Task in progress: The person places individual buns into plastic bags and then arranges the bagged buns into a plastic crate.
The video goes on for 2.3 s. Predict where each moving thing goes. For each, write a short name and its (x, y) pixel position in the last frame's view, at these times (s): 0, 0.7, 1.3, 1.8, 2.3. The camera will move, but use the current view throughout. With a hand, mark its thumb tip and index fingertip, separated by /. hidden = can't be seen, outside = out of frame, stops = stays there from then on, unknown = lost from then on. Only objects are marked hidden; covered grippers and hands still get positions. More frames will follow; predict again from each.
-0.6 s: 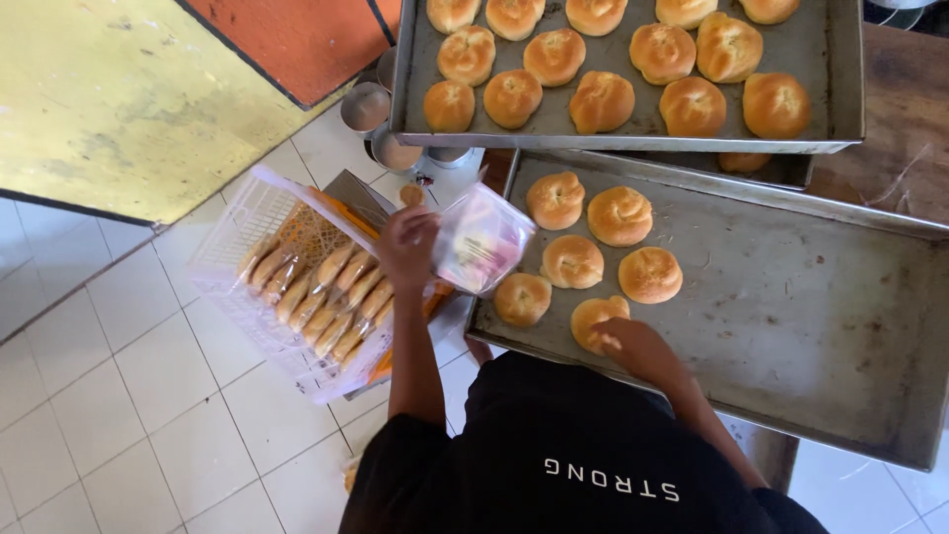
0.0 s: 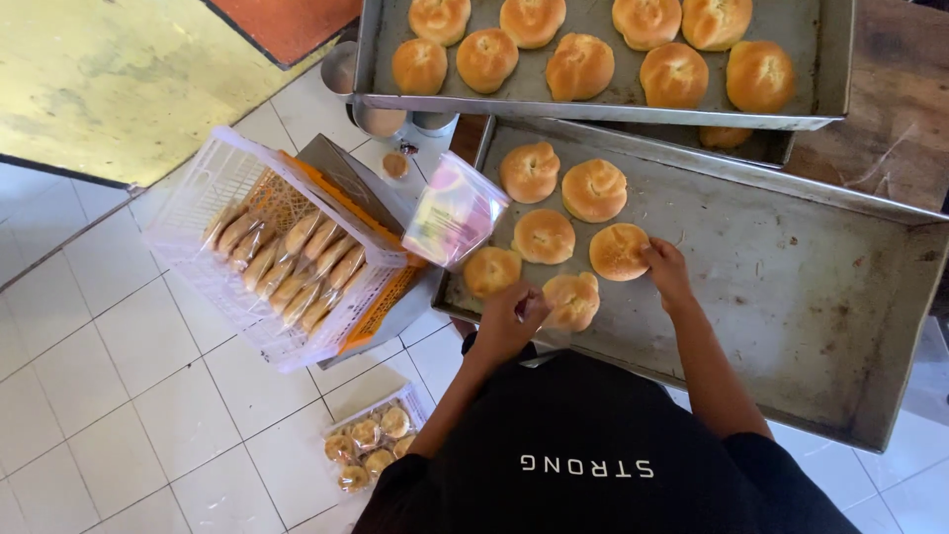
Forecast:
golden round bun: (618, 252) (626, 293) (650, 332) (684, 325) (652, 284)
clear plastic bag: (546, 309) (527, 279) (547, 257) (599, 269) (658, 258)
left hand: (545, 305)/(535, 303) (498, 289)/(500, 285) (509, 277)/(531, 263) (565, 272)/(588, 249) (615, 277)/(640, 247)
right hand: (645, 245)/(639, 240) (635, 287)/(646, 263) (638, 333)/(626, 303) (689, 328)/(692, 297) (684, 287)/(655, 272)

